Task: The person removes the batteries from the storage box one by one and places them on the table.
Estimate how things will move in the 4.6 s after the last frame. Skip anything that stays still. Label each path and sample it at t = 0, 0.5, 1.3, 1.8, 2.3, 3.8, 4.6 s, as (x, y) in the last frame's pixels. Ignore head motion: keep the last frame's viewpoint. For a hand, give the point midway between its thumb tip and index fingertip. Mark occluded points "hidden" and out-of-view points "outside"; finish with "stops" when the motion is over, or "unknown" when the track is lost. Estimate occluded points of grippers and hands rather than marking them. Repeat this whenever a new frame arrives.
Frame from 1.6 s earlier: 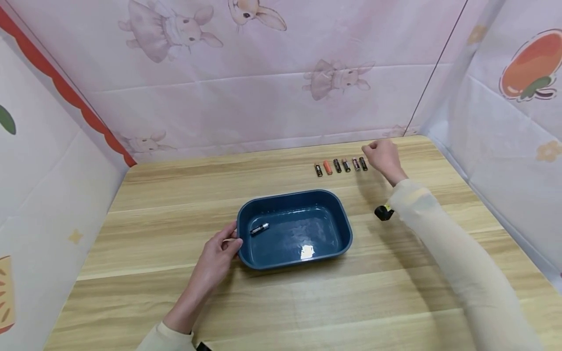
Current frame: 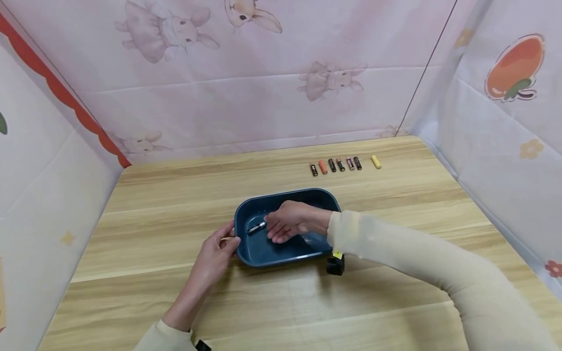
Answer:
black and silver battery: (256, 228) (252, 223) (246, 224) (245, 220) (254, 192) (389, 94) (374, 145)
right hand: (262, 225) (253, 224) (242, 227) (240, 223) (250, 194) (379, 96) (367, 145)

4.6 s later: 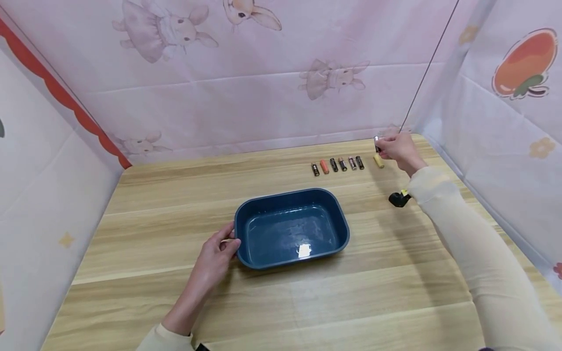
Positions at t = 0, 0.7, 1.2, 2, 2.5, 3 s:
black and silver battery: (378, 144) (372, 157) (369, 159) stops
right hand: (370, 144) (365, 157) (362, 160) (364, 164) (365, 164) (369, 159)

